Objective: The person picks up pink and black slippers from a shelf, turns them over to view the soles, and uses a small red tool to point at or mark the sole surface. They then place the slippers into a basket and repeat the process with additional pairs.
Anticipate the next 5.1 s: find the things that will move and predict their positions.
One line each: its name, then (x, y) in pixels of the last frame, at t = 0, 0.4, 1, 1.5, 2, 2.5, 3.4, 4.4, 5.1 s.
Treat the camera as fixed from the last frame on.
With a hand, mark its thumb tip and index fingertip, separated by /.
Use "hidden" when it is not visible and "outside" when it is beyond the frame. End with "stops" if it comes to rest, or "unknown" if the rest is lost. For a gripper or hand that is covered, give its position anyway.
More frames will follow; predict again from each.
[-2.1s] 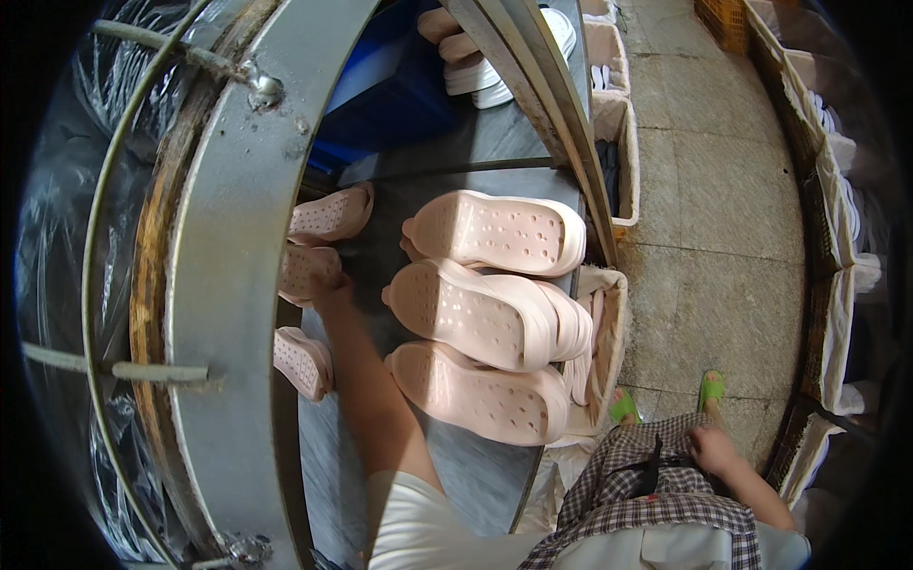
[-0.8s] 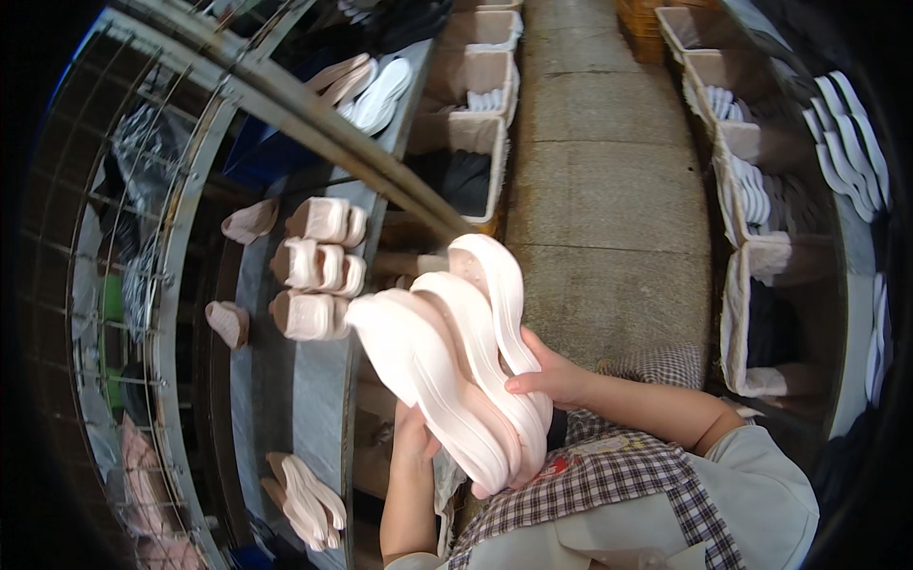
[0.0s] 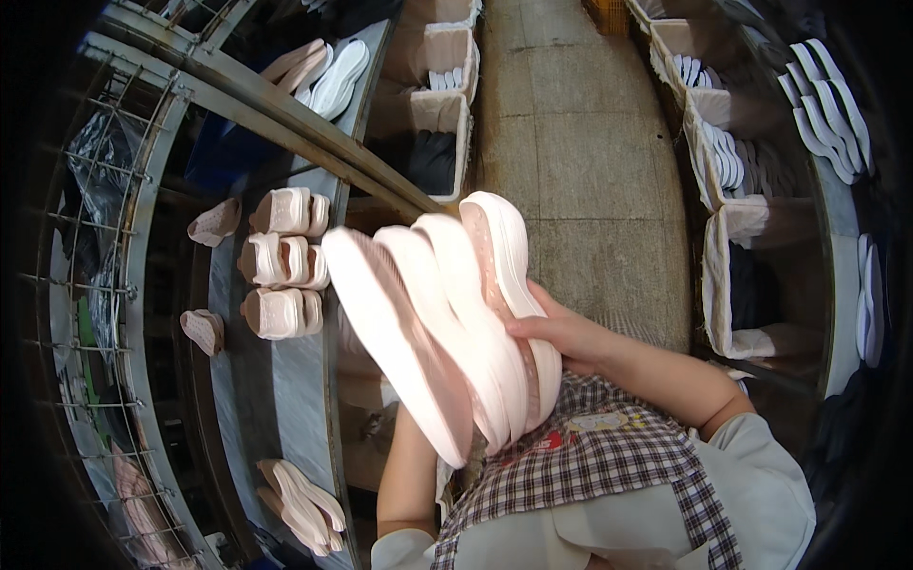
stack of four pink soles: (449, 325) (487, 327) (498, 331) (466, 315) (467, 309) (461, 311) (515, 296) (532, 296) (495, 316)
left hand: (427, 304)/(452, 288) (447, 308)/(493, 308) (469, 303)/(510, 307) (429, 309)/(469, 282) (439, 309)/(470, 275) (451, 315)/(469, 278) (499, 349)/(474, 295) (514, 350)/(465, 270) (418, 331)/(457, 303)
right hand: (505, 328)/(505, 283) (518, 310)/(506, 321) (531, 313)/(515, 331) (522, 357)/(524, 266) (529, 364)/(523, 256) (538, 374)/(530, 279) (551, 357)/(537, 266) (545, 336)/(528, 276) (581, 289)/(548, 251)

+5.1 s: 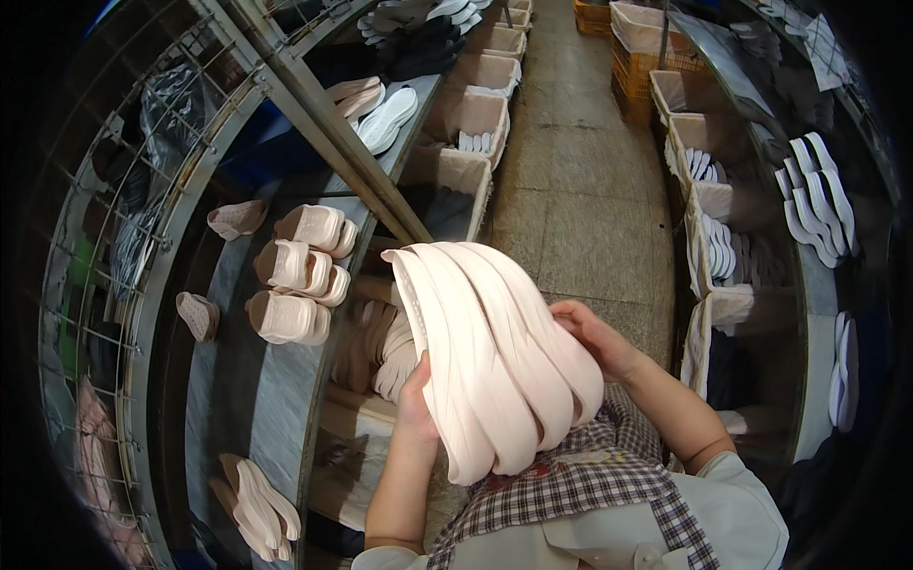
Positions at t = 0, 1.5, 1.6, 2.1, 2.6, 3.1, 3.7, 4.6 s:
stack of four pink soles: (492, 353) (482, 386) (484, 387) (460, 373) (449, 362) (442, 370) (436, 370) (477, 338)
left hand: (421, 355)/(460, 338) (458, 415)/(462, 356) (457, 418)/(462, 358) (429, 401)/(438, 345) (394, 373)/(411, 323) (398, 379)/(413, 332) (372, 361)/(389, 321) (383, 368)/(436, 325)
right hand: (570, 337)/(546, 306) (536, 415)/(528, 340) (537, 415)/(530, 342) (529, 401)/(519, 319) (523, 312)/(482, 288) (513, 308)/(471, 289) (489, 293)/(447, 298) (582, 290)/(538, 285)

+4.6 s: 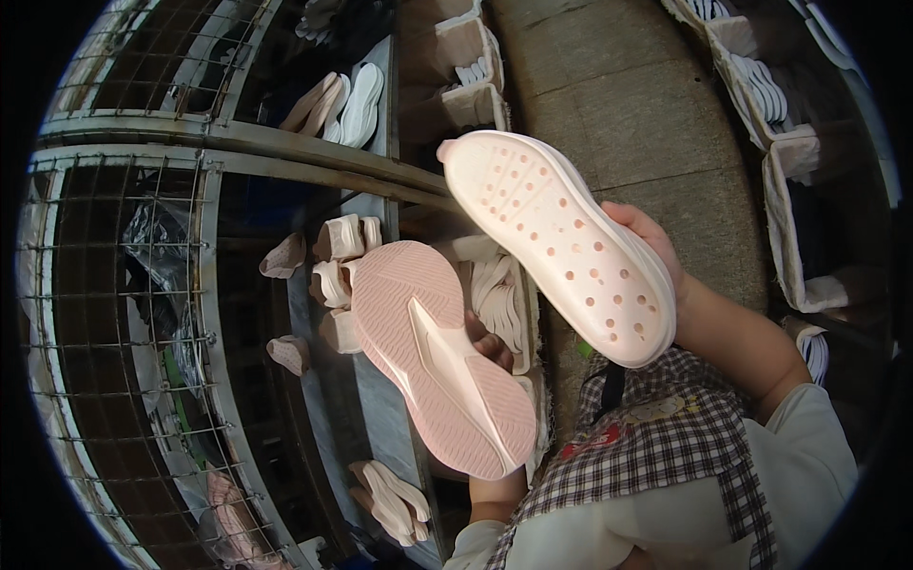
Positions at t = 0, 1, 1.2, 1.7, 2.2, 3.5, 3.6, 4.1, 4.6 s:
stack of four pink soles: (499, 306) (513, 328) (496, 335) (522, 330) (526, 328) (591, 377) (561, 376) (412, 293) (417, 296)
left hand: (426, 361)/(463, 300) (434, 344)/(470, 291) (430, 344)/(472, 289) (484, 324)/(475, 293) (390, 309)/(340, 311) (540, 405)/(554, 375) (514, 404)/(518, 383) (404, 324)/(383, 325) (409, 327)/(396, 320)
right hand: (599, 211)/(543, 226) (589, 286)/(549, 265) (603, 277)/(560, 272) (589, 290)/(553, 273) (553, 310)/(537, 277) (588, 341)/(588, 350) (572, 301)/(575, 303) (507, 309)/(505, 300) (513, 310)/(512, 299)

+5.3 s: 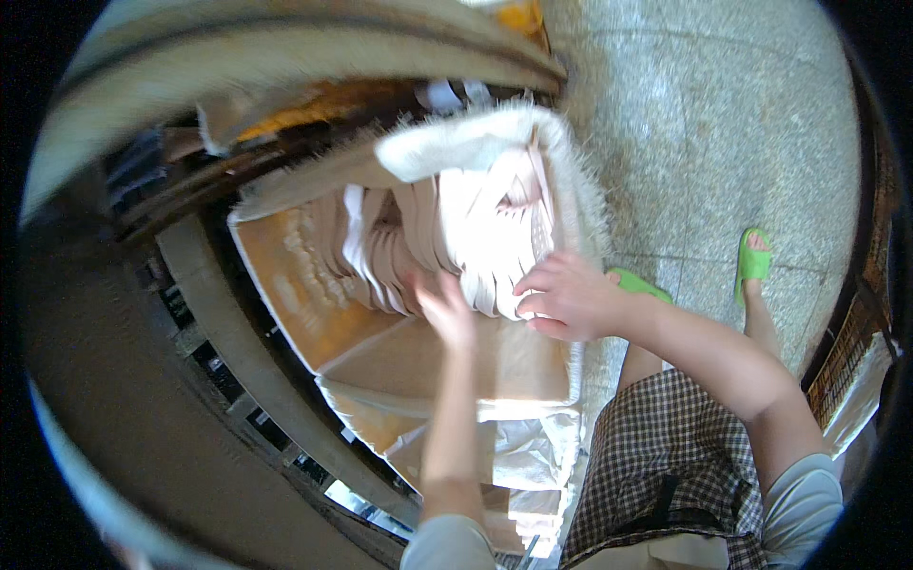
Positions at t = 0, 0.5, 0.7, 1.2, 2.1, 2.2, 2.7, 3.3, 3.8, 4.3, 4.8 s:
pair of pink soles: (96, 309) (96, 309) (96, 309) (129, 248) hidden hidden hidden hidden hidden hidden hidden
right hand: (538, 322)/(540, 309) (741, 414)/(739, 404) (782, 363)/(781, 349) (788, 417)/(790, 403) unknown

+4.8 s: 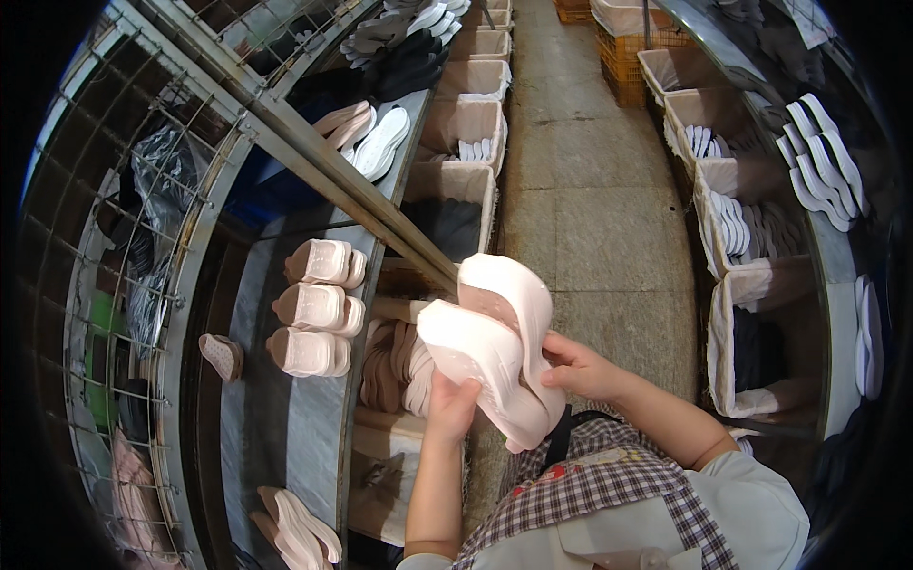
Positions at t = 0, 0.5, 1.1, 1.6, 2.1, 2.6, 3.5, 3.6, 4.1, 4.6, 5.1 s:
pair of pink soles: (494, 346) (488, 369) (454, 363) (473, 348) (417, 389) (330, 366) (295, 297) stops
pair of pink soles: (221, 356) (221, 356) (221, 356) (221, 356) (221, 356) (221, 356) (221, 356) (221, 356) (230, 363) (291, 408) (482, 387)
left hand: (479, 378)/(454, 336) (469, 357)/(490, 344) (449, 363)/(466, 342) (402, 380)/(431, 334) (408, 393)/(428, 353) (315, 354)/(326, 331) (228, 361)/(225, 363) (226, 384)/(220, 389) (239, 376)/(240, 375) (356, 480)/(349, 448) (455, 388)/(453, 368)
right hand: (540, 378)/(515, 342) (546, 363)/(519, 358) (532, 400)/(516, 357) (605, 330)/(553, 319) (515, 436)/(478, 391) (549, 377)/(535, 380) (502, 386)/(498, 388) (490, 388)/(487, 390) (442, 421)/(445, 418) (407, 409)/(399, 371) (529, 353)/(484, 361)

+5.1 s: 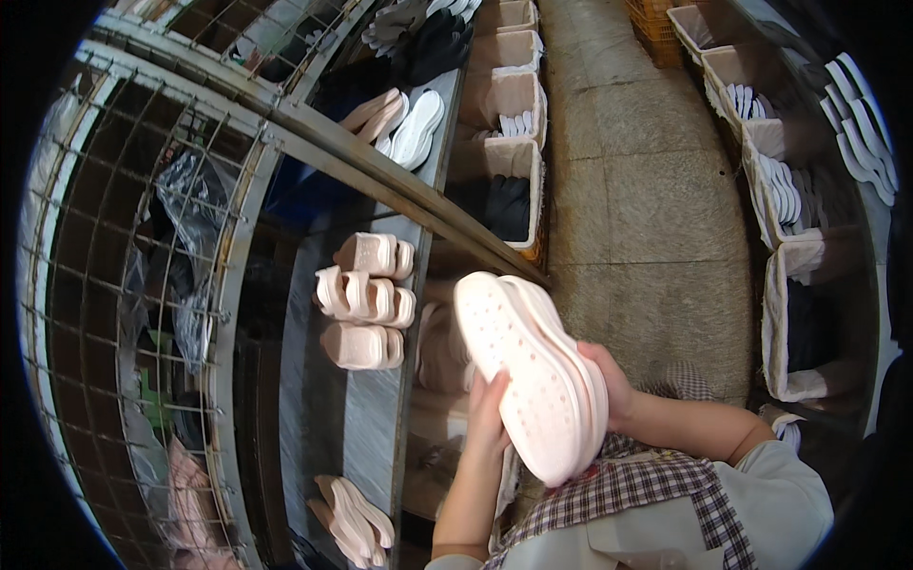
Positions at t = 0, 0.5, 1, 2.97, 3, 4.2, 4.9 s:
pair of pink soles: (531, 378) (579, 384) (572, 382) (512, 362) (510, 363) (498, 372) (528, 354)
left hand: (505, 378)/(504, 355) (557, 377)/(574, 369) (549, 375)/(564, 364) (504, 379)/(507, 340) (502, 378)/(507, 340) (480, 373)/(506, 337) (508, 351)/(538, 336)
right hand: (579, 342)/(534, 349) (611, 343)/(574, 360) (605, 340)/(564, 357) (581, 398)/(551, 346) (578, 402)/(552, 345) (568, 428)/(548, 358) (580, 360)/(551, 342)

